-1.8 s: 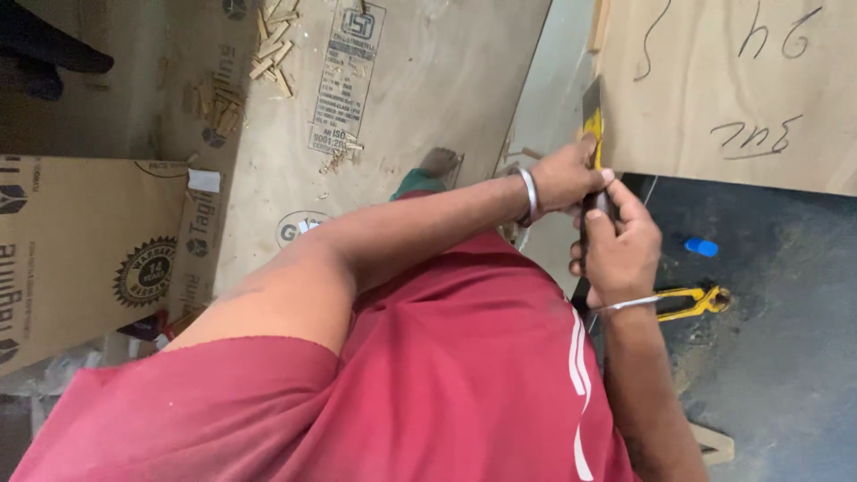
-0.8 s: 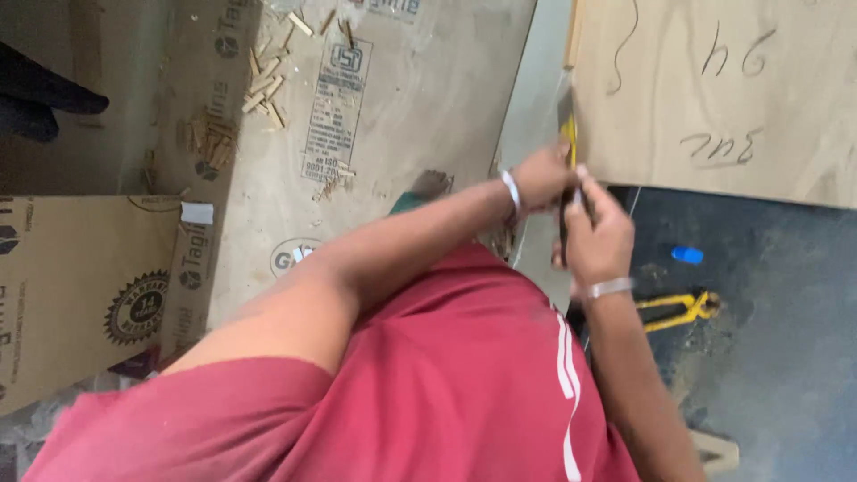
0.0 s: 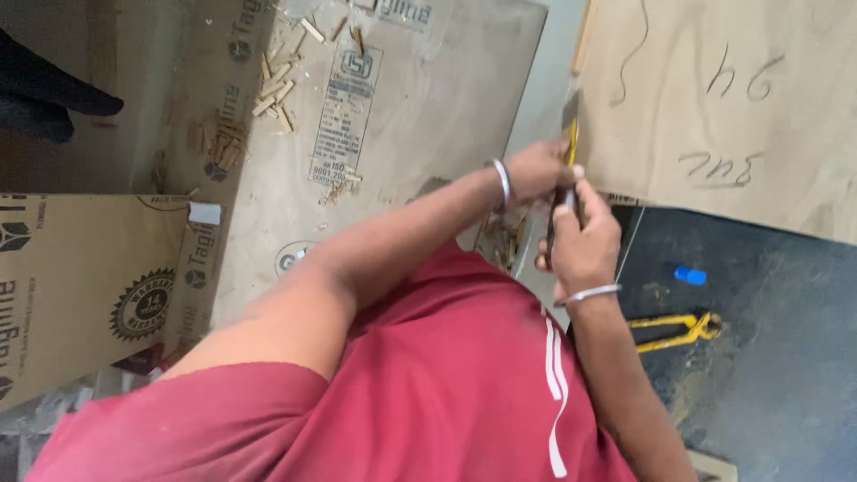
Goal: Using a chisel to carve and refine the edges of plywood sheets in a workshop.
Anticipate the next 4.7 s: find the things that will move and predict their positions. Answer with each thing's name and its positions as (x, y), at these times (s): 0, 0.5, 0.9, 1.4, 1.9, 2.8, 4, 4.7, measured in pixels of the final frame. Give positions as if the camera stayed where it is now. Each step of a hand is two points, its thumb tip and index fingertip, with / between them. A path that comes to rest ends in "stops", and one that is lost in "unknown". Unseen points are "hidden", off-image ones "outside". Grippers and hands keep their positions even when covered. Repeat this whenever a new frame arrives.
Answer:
chisel with yellow neck and dark handle: (565, 181) (560, 171) (557, 191) (563, 217) (560, 225) (602, 399) (613, 409) (620, 208)
plywood sheet with handwritten numbers: (718, 104) (718, 104) (718, 104) (718, 104) (718, 104) (718, 104) (718, 104) outside
left hand: (583, 178)/(583, 166) (574, 164)/(578, 142) (568, 169)/(570, 164) (575, 210)/(570, 175) (569, 210)/(557, 229) (607, 191)/(601, 153) (627, 101)/(627, 115) outside
right hand: (561, 207)/(567, 174) (555, 187)/(563, 160) (557, 205)/(554, 184) (561, 250)/(574, 224) (559, 254)/(563, 229) (568, 441)/(590, 422) (604, 408)/(609, 395) (610, 199)/(620, 202)

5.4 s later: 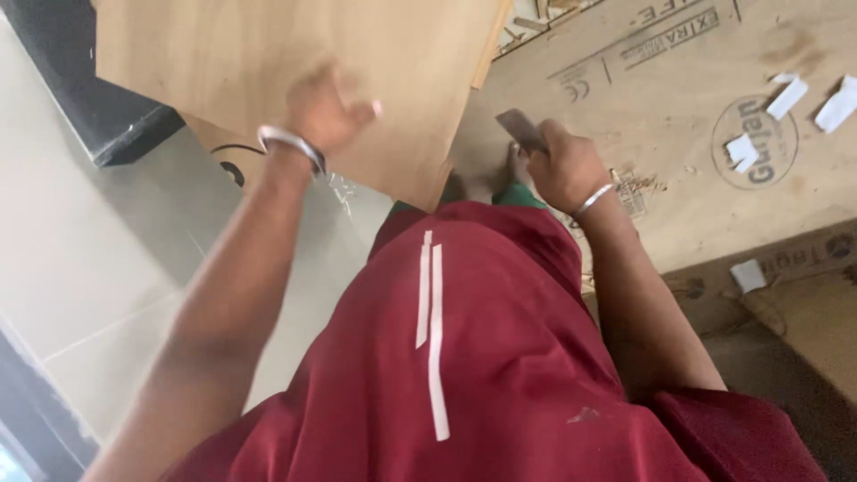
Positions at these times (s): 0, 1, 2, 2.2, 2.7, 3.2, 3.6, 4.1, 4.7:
chisel with yellow neck and dark handle: (546, 150) (601, 193) (602, 150) (598, 168) (608, 144) (598, 172) (592, 195) (596, 183) (594, 162)
plywood sheet with handwritten numbers: (301, 74) (327, 47) (319, 40) (317, 39) (321, 36) (324, 40) (329, 32) stops
left hand: (378, 110)/(336, 59) (453, 71)/outside (448, 72)/outside (448, 73)/outside (451, 74)/outside (450, 77)/outside stops
right hand: (536, 150)/(539, 143) (520, 160)/(502, 117) (537, 109)/(520, 93) (514, 130)/(504, 122) (544, 104)/(522, 83) (526, 120)/(514, 105) (511, 156)/(500, 146) (519, 135)/(508, 123) (533, 116)/(515, 97)

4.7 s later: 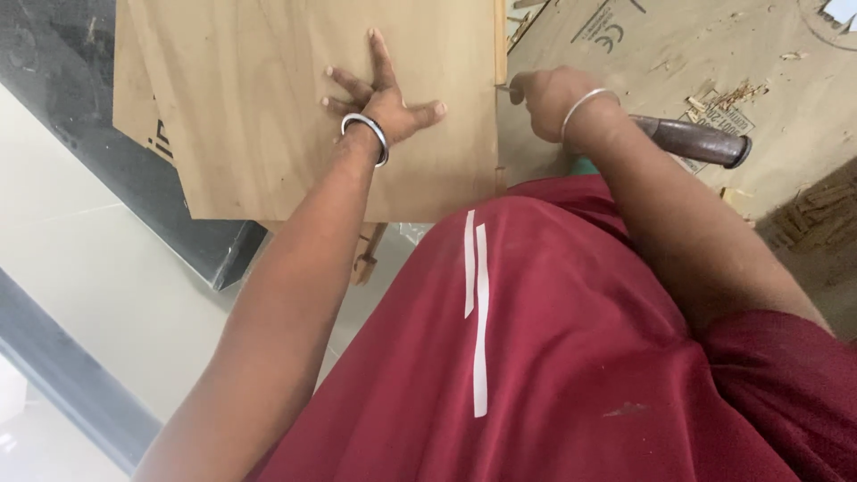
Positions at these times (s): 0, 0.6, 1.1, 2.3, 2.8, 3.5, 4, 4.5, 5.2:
chisel with yellow neck and dark handle: (635, 125) (641, 150) (636, 165) (636, 111) (649, 145) (641, 108) (651, 135) (642, 138) (695, 63)
plywood sheet with handwritten numbers: (321, 102) (318, 100) (316, 104) (316, 83) (318, 79) (318, 86) (322, 85) (316, 87) (287, 95)
left hand: (447, 110)/(367, 28) (442, 107)/(363, 31) (446, 108)/(368, 26) (444, 102)/(367, 20) (444, 103)/(366, 25) (445, 100)/(367, 21) (444, 99)/(368, 23) (444, 98)/(365, 16) (462, 178)/(402, 118)
right hand: (546, 106)/(519, 94) (537, 166)/(517, 157) (532, 153)/(518, 150) (547, 100)/(516, 87) (541, 146)/(524, 120) (550, 100)/(518, 89) (553, 114)/(524, 107) (532, 152)/(519, 146) (598, 122)/(581, 123)

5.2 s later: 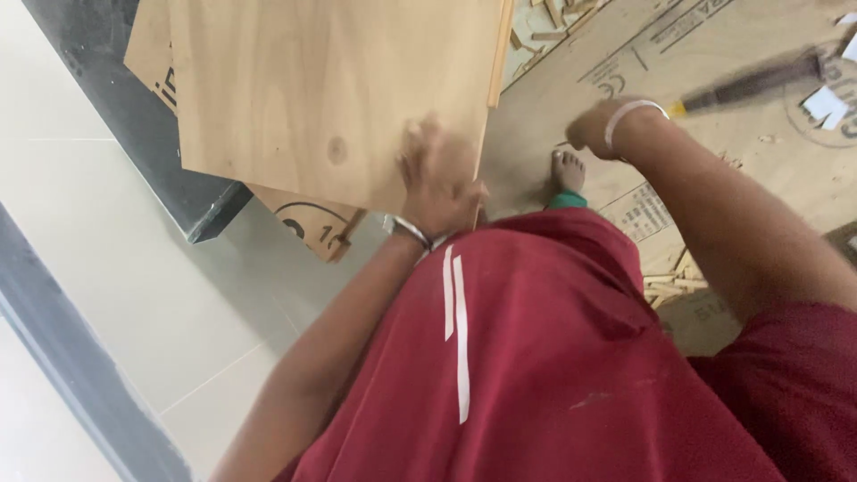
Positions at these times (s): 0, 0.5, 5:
chisel with yellow neck and dark handle: (690, 104) (647, 258) (675, 180)
plywood sheet with handwritten numbers: (332, 91) (277, 24) outside
left hand: (477, 182)/(429, 122) (483, 246)/(464, 212) outside
right hand: (601, 147)/(586, 148) (642, 226)/(632, 264) (674, 149)/(633, 162)

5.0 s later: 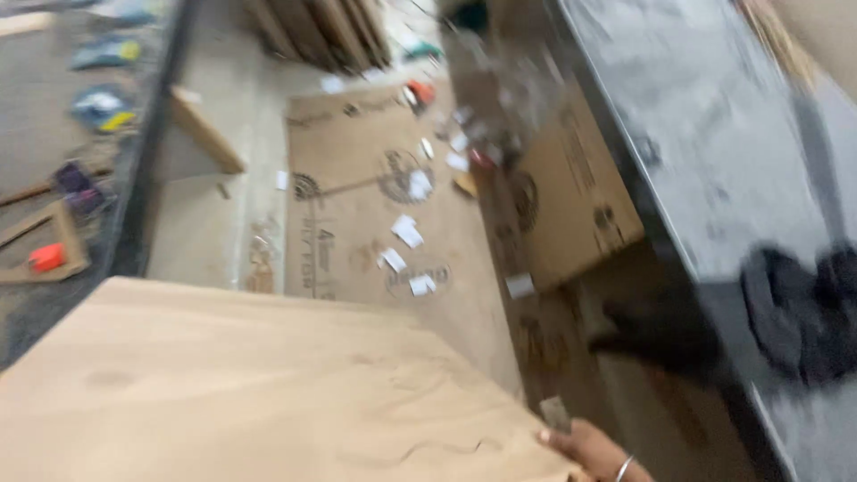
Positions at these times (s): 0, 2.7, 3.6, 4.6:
chisel with yellow neck and dark handle: (560, 422) hidden (372, 326) (427, 297)
left hand: (51, 374)/(68, 389) (380, 313)/(375, 316) outside outside
right hand: (538, 425)/(538, 436) (588, 201)/(592, 196) (342, 349)/(353, 347) (422, 314)/(422, 307)

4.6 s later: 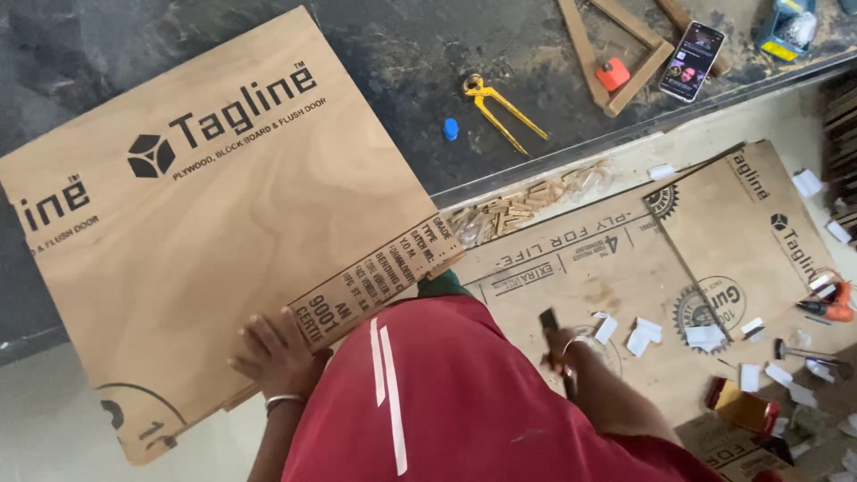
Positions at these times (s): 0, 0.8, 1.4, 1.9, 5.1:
chisel with yellow neck and dark handle: (561, 356) (561, 363) (552, 344) (528, 354) hidden
plywood sheet with Tagline logo: (228, 234) (213, 229) (220, 244) (209, 240) (219, 231)
left hand: (325, 346)/(282, 312) (325, 350)/(278, 312) (321, 358)/(268, 323) (146, 422)/(99, 448) (105, 406)/(122, 419)
right hand: (543, 351)/(545, 348) (544, 330)/(547, 348) (528, 306)/(529, 319) (505, 321)/(509, 335) unknown

